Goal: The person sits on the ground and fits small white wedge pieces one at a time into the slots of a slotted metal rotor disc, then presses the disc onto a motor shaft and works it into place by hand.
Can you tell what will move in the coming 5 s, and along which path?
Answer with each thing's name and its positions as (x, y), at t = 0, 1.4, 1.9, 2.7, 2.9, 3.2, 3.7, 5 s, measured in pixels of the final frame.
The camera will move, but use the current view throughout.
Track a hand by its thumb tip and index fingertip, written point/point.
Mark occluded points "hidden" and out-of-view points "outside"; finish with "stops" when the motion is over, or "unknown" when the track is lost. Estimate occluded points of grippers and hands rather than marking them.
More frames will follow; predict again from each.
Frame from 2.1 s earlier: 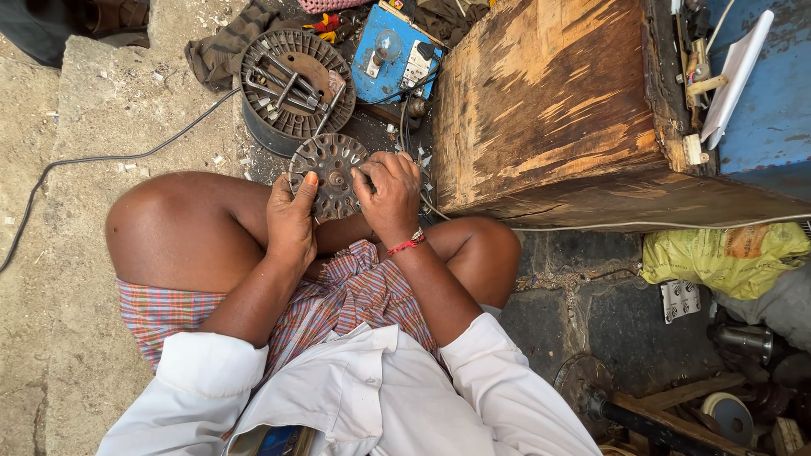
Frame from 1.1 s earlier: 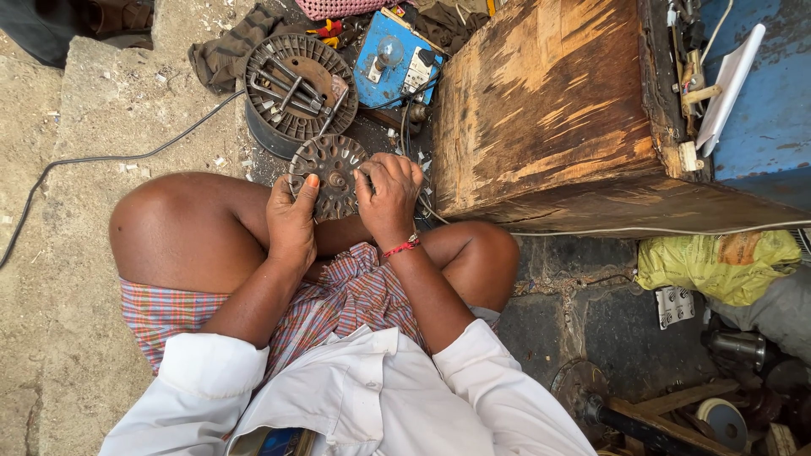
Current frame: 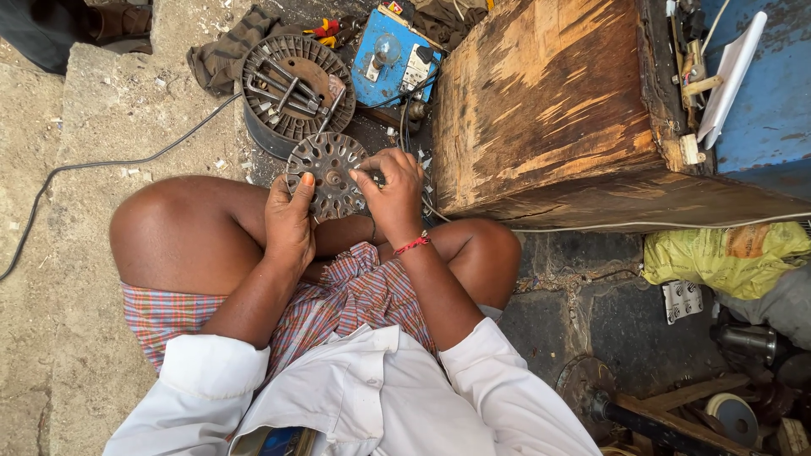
right hand: (353, 174)/(363, 167) (370, 185)/(373, 152) (371, 172)/(366, 161) (370, 172)/(371, 159) (375, 168)/(371, 158) (373, 172)/(370, 159) (368, 174)/(370, 157) (376, 177)/(368, 166)

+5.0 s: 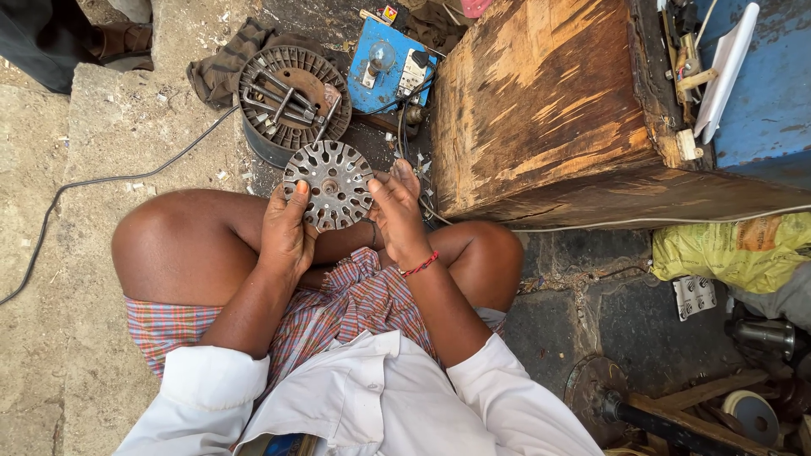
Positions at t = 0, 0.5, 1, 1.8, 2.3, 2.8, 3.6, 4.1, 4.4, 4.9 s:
slotted metal rotor disc with shaft: (328, 185) (311, 205) (295, 225) (321, 188) (325, 161) (323, 160) (323, 164) (323, 165) (323, 166) (312, 161)
left hand: (300, 185)/(306, 172) (246, 172)/(317, 167) (245, 166)/(293, 169) (261, 172)/(318, 173) (291, 161)/(304, 156) (291, 159)/(302, 156) (292, 163)/(304, 161) (291, 164)/(303, 161) (292, 165)/(303, 161) (280, 163)/(292, 159)
right hand: (376, 183)/(367, 171) (340, 229)/(344, 207) (334, 256)/(332, 244) (348, 200)/(346, 186) (364, 155)/(355, 155) (356, 152)/(349, 155) (352, 153)/(344, 158) (354, 155)/(349, 160) (352, 155)/(347, 158) (361, 150)/(346, 156)

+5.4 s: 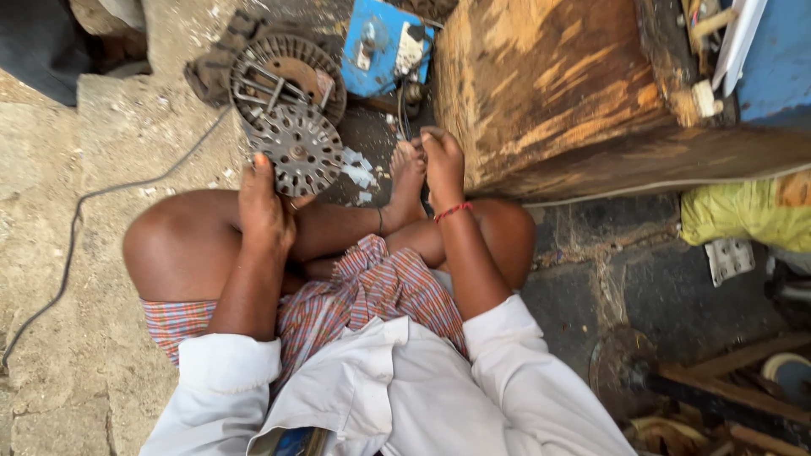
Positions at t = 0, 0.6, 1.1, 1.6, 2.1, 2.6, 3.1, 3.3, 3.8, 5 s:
slotted metal rotor disc with shaft: (297, 151) (299, 159) (306, 161) (310, 164) (311, 165) (284, 153) (283, 160) (283, 162) (285, 164) (300, 187)
left hand: (258, 157)/(270, 150) (261, 163)/(273, 157) (267, 162)/(281, 157) (274, 163)/(288, 157) (274, 165)/(288, 159) (246, 162)/(258, 155) (242, 171)/(257, 160) (243, 173)/(256, 163) (244, 173)/(259, 165) (254, 180)/(263, 174)
right hand: (420, 135)/(414, 132) (344, 139)/(340, 138) (336, 142)/(336, 139) (338, 148)/(337, 137) (338, 143)/(335, 133) (378, 160)/(373, 157) (362, 170)/(370, 162) (362, 171)/(372, 166) (361, 170)/(372, 164) (371, 162)/(369, 154)

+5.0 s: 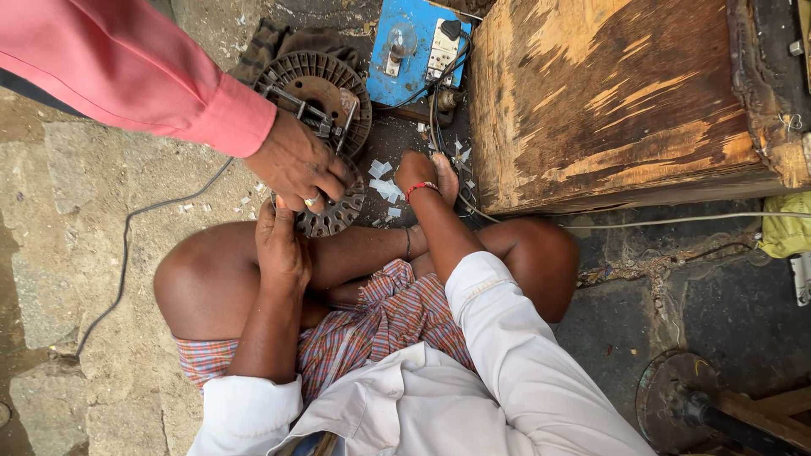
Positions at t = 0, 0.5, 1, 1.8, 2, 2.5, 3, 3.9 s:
slotted metal rotor disc with shaft: (328, 203) (325, 191) (321, 189) (190, 192) (196, 194) (288, 177) (356, 186) (368, 186)
small white wedge piece: hidden hidden hidden hidden hidden (417, 144) (416, 174) (404, 199)
left hand: (282, 199)/(292, 190) (286, 201)/(298, 193) (278, 197)/(295, 179) (210, 207)/(231, 198) (220, 204)/(238, 199) (244, 194)/(271, 170) (325, 194)/(336, 189) (343, 191)/(350, 191)
right hand: (403, 167)/(401, 159) (401, 167)/(399, 161) (403, 166)/(401, 161) (405, 171)/(408, 160) (403, 171)/(410, 155) (413, 141)/(417, 141) (424, 174)/(416, 165) (408, 196)/(403, 188)

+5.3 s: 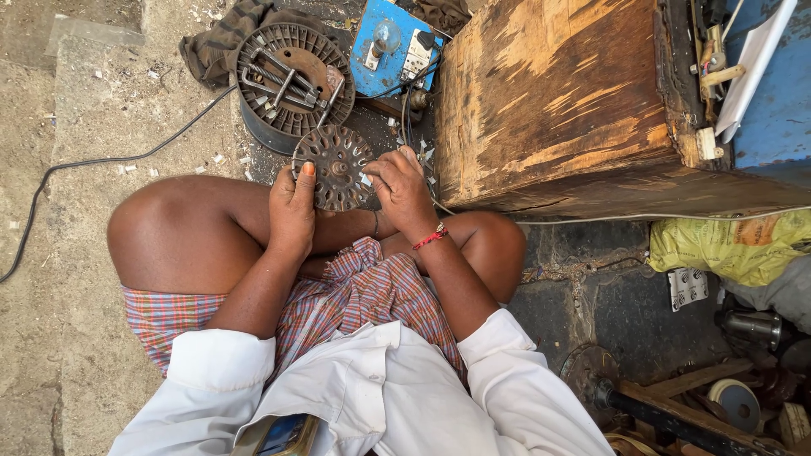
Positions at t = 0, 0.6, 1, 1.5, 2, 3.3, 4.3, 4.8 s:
small white wedge piece: (366, 179) (367, 182) (364, 183) (373, 181) (374, 183) (378, 174) stops
left hand: (306, 165)/(317, 168) (302, 165)/(312, 167) (304, 167)/(314, 169) (310, 170)/(319, 171) (309, 169)/(317, 170) (314, 170)/(321, 174) (319, 170)/(325, 174) (323, 172)/(330, 174)
right hand: (370, 176)/(368, 170) (363, 197)/(371, 177) (362, 196)/(373, 183) (366, 188)/(379, 182) (370, 190)/(377, 183) (376, 187)/(378, 182) stops

